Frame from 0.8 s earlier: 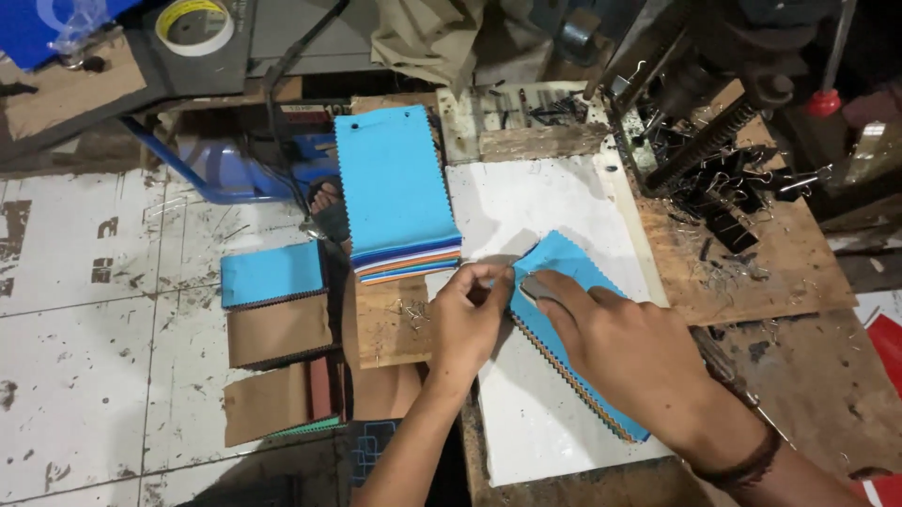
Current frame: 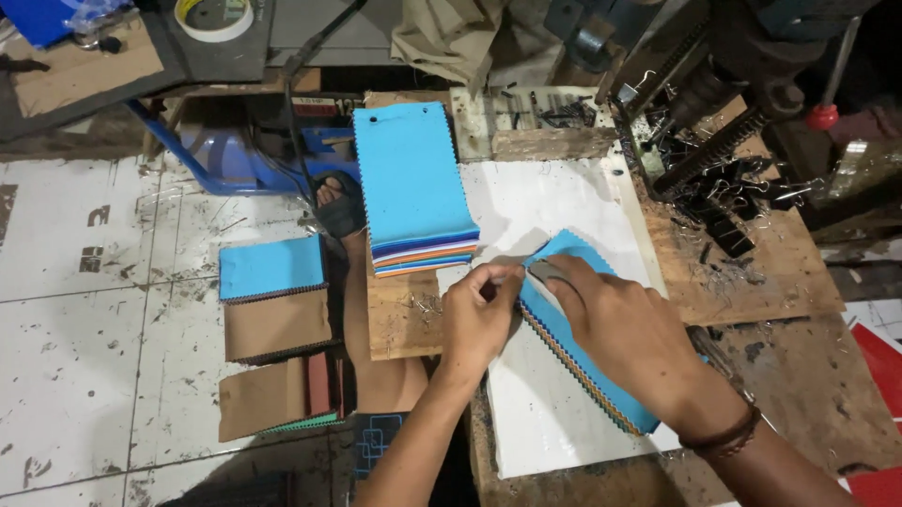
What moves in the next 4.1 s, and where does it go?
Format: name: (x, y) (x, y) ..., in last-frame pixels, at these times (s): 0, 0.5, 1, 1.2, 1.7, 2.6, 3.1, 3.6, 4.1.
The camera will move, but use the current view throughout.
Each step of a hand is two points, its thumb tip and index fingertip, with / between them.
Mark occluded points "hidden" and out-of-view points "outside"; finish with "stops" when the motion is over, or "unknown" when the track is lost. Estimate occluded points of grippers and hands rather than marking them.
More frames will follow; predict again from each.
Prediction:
grey and white plier stapler: (560, 293) (580, 317) (565, 313) (561, 309) (593, 312) (667, 280) (739, 298) stops
blue zigzag-edged fabric swatch stack without holes: (589, 338) (595, 339) (595, 340) (596, 339) (596, 344) (604, 324) stops
left hand: (522, 276)/(522, 273) (520, 283)/(533, 270) (520, 289)/(531, 280) (520, 291)/(522, 284) (535, 288)/(534, 264) (553, 238)/(557, 226) (549, 215)/(551, 199) (555, 219)/(559, 206) (496, 258)/(492, 247)
right hand: (556, 282)/(554, 269) (592, 280)/(578, 273) (592, 269)/(573, 271) (583, 274)/(564, 271) (614, 294)/(582, 274) (672, 264)/(685, 262) (563, 199)/(546, 174) (547, 211)/(526, 183) (521, 257)/(502, 249)

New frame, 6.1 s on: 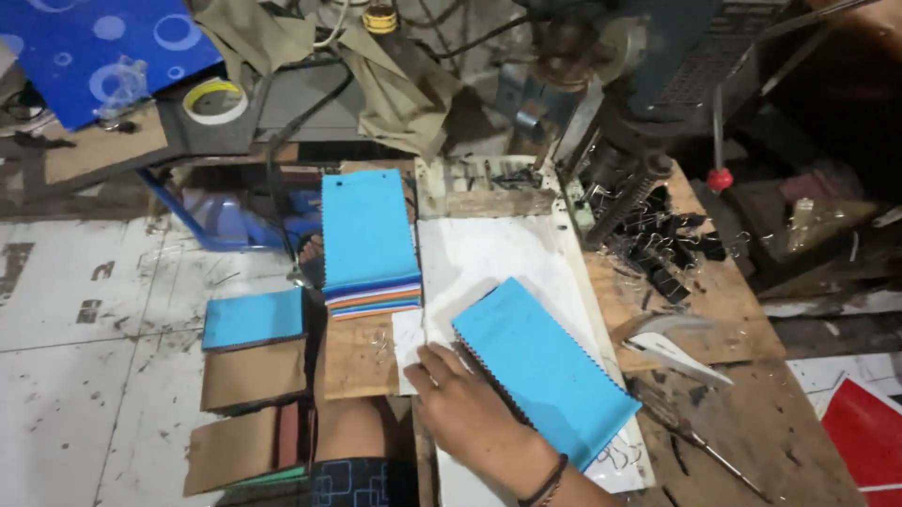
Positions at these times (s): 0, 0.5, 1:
right hand: (427, 400)/(409, 368) (416, 409)/(402, 376) (572, 352)/(559, 319)

